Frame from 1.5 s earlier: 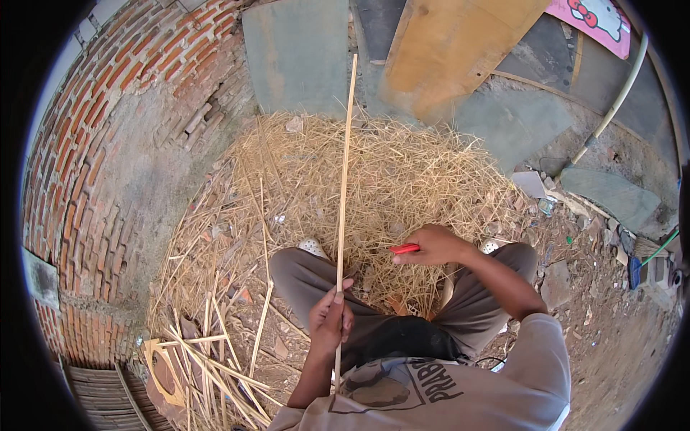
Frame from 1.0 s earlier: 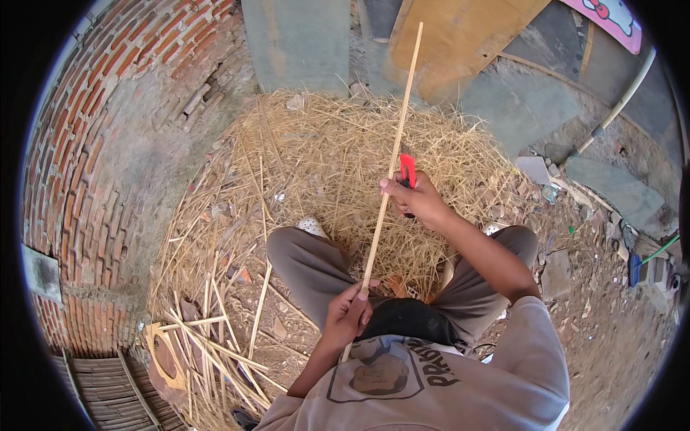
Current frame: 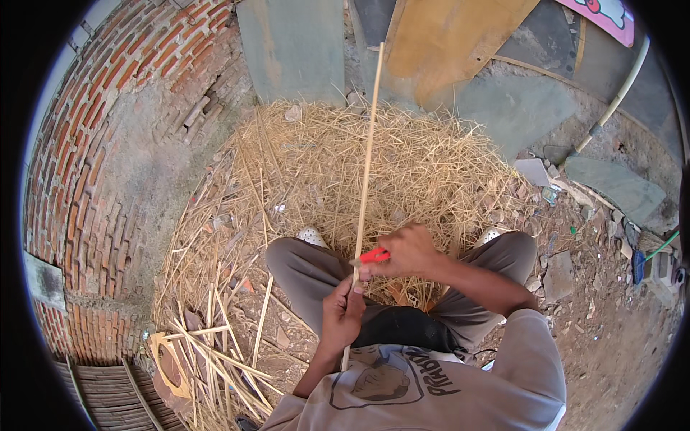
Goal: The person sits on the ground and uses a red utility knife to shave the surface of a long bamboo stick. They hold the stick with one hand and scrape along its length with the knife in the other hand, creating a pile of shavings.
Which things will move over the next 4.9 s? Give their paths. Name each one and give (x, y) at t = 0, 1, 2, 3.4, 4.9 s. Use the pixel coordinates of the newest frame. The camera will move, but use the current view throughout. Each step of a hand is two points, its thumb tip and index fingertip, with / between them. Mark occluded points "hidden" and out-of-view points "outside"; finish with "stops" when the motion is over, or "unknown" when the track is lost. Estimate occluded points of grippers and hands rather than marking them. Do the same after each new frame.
long thin bamboo stick: (363, 209) (362, 209) (361, 206) (368, 219) (376, 224)
red utility knife: (377, 255) (379, 244) (377, 252) (392, 221) (394, 213)
left hand: (361, 288)/(369, 277) (360, 276)/(363, 277) (359, 280)/(359, 274) (366, 292)/(372, 288) (368, 298)/(371, 292)
right hand: (365, 264)/(397, 247) (365, 262)/(397, 242) (364, 270)/(395, 250) (375, 238)/(406, 222) (375, 232)/(407, 224)

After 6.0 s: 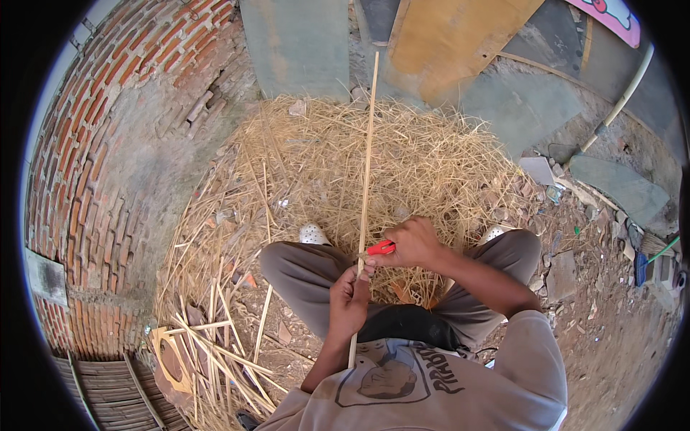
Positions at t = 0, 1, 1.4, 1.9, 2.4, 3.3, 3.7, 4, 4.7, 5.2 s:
long thin bamboo stick: (364, 211) (377, 222) (372, 210) (392, 226) (369, 203) (381, 219) (372, 205) (374, 208) (391, 245) (413, 263)
red utility knife: (383, 248) (400, 210) (390, 230) (421, 177) (382, 243) (400, 204) (388, 232) (391, 225) (433, 163) (511, 134)
left hand: (367, 274)/(375, 272) (370, 295)/(377, 290) (368, 280)/(370, 272) (374, 304)/(378, 293) (363, 277)/(362, 262) (368, 293)/(368, 277) (365, 282)/(361, 267) (367, 283)/(364, 269) (363, 332)/(366, 317) (334, 373)/(342, 360)
right hand: (371, 262)/(399, 244) (385, 220)/(415, 218) (375, 243)/(405, 227) (401, 184)/(427, 193) (369, 261)/(400, 238) (384, 217)/(414, 212) (374, 249)/(406, 230) (379, 234)/(411, 219) (417, 163)/(440, 174) (496, 122)/(510, 144)

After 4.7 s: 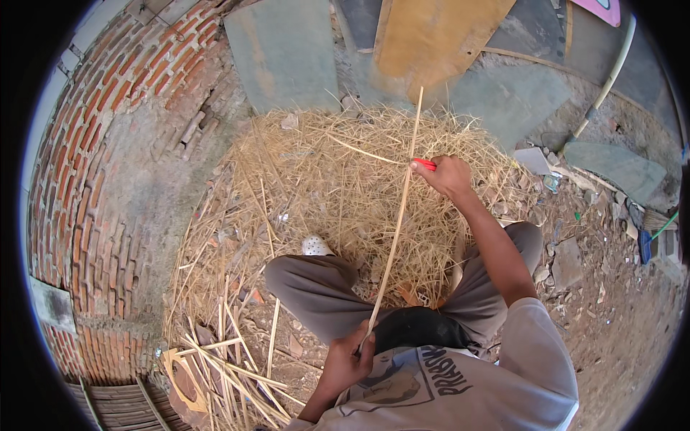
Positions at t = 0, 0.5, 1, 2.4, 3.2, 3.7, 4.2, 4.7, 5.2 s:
long thin bamboo stick: (392, 250) (416, 265) (366, 192) (383, 206) (390, 220) (379, 207) (382, 218) (396, 241) (379, 226)
red utility knife: (427, 165) (501, 128) (399, 221) (392, 243) (410, 201) (395, 241) (401, 223) (426, 172) (400, 225)
left hand: (372, 338)/(373, 323) (347, 381)/(354, 368) (365, 257)/(376, 247) (368, 264)/(385, 261) (372, 288)/(388, 287) (375, 275)/(385, 269) (378, 288)/(386, 279) (378, 324)/(387, 314) (376, 301)/(380, 289)
right hand: (411, 167)/(435, 175) (485, 117)/(502, 138) (384, 231)/(404, 221) (380, 257)/(405, 237) (394, 215)/(418, 210) (382, 257)/(409, 236) (383, 244)/(412, 226) (410, 179)/(434, 187) (384, 240)/(409, 225)

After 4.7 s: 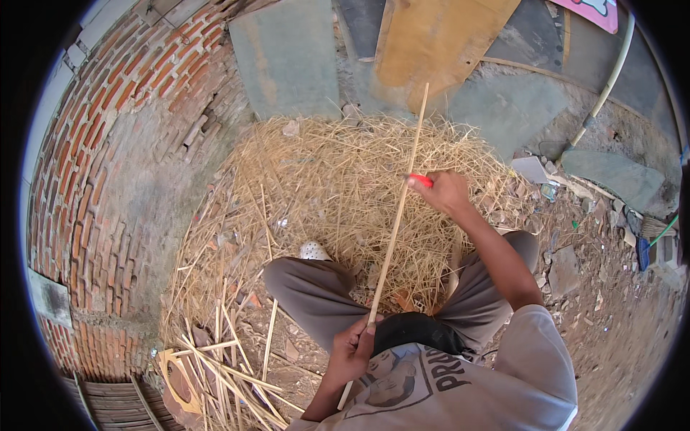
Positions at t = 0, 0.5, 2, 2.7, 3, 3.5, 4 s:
long thin bamboo stick: (391, 247) (374, 232) (363, 230) (378, 239) (371, 219) (385, 241) (373, 229)
red utility knife: (423, 180) (396, 231) (387, 218) (403, 196) (385, 244) (412, 180) (393, 216)
left hand: (372, 327)/(381, 317) (370, 304)/(374, 292) (361, 304)/(362, 291) (368, 323)/(370, 308) (360, 301)/(361, 289) (367, 318)/(366, 302) (361, 305)/(358, 288)
right hand: (406, 186)/(431, 195) (380, 245)/(405, 232) (371, 234)/(402, 223) (387, 206)/(416, 205) (374, 250)/(402, 234) (389, 198)/(416, 206) (380, 235)/(408, 216)

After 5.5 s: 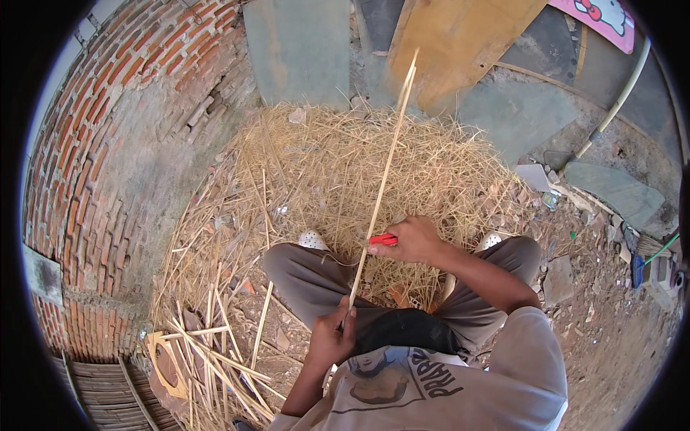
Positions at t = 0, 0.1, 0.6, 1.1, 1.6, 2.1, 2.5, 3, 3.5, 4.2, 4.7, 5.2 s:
long thin bamboo stick: (371, 228) (374, 223) (383, 226) (391, 225) (418, 246) (380, 190) (378, 188) (382, 197) (379, 197) (392, 223) (395, 233) (382, 247)
red utility knife: (385, 239) (388, 234) (414, 193) (437, 156) (470, 125) (431, 165) (397, 217) (406, 191) (396, 214) (422, 172) (437, 158) (422, 183)
left hand: (352, 315)/(351, 303) (354, 310)/(354, 298) (356, 328)/(355, 316) (349, 346)/(348, 334) (348, 361)/(349, 354) (353, 304)/(354, 294) (367, 261)/(378, 250) (373, 265)/(381, 254) (373, 265)/(378, 252) (375, 290)/(381, 276) (362, 327)/(368, 314) (349, 336)/(356, 323)
right hand: (372, 249)/(400, 239) (373, 251)/(402, 236) (396, 205)/(428, 198) (416, 164)/(445, 169) (451, 124)/(469, 148) (414, 170)/(438, 177) (381, 237)/(411, 222) (389, 207)/(419, 203) (382, 226)/(412, 212) (400, 183)/(428, 189) (419, 163)/(442, 171) (409, 185)/(434, 193)

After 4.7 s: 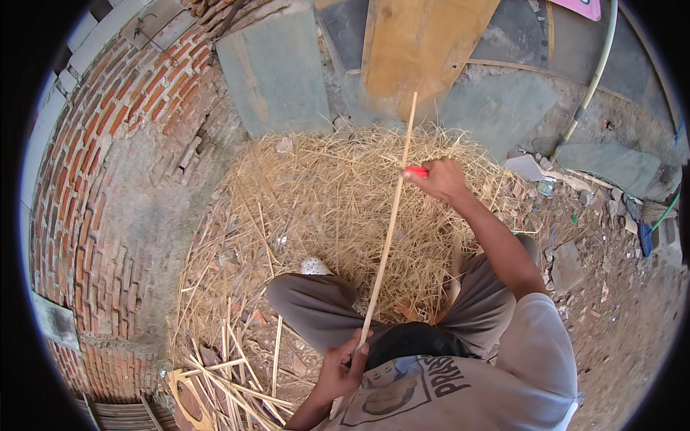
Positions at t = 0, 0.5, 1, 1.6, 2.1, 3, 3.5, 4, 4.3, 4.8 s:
long thin bamboo stick: (385, 254) (375, 269) (369, 235) (362, 239) (367, 234) (361, 243) (369, 222) (376, 239) (392, 255) (417, 265)
red utility knife: (419, 171) (408, 199) (387, 234) (384, 247) (383, 256) (410, 196) (389, 234) (401, 214) (425, 173) (484, 97)
left hand: (365, 348)/(369, 334) (353, 358)/(359, 344) (366, 295)/(373, 283) (350, 297)/(365, 287) (351, 293)/(369, 283) (343, 334)/(362, 324) (360, 292)/(377, 283) (361, 320)/(376, 313) (358, 352)/(376, 349) (350, 402)/(358, 391)
right hand: (402, 180)/(428, 183) (394, 204)/(422, 207) (373, 252)/(403, 240) (370, 266)/(395, 248) (371, 262)/(398, 247) (396, 202)/(420, 205) (374, 251)/(403, 235) (383, 225)/(411, 216) (406, 180)/(432, 181) (471, 93)/(488, 111)

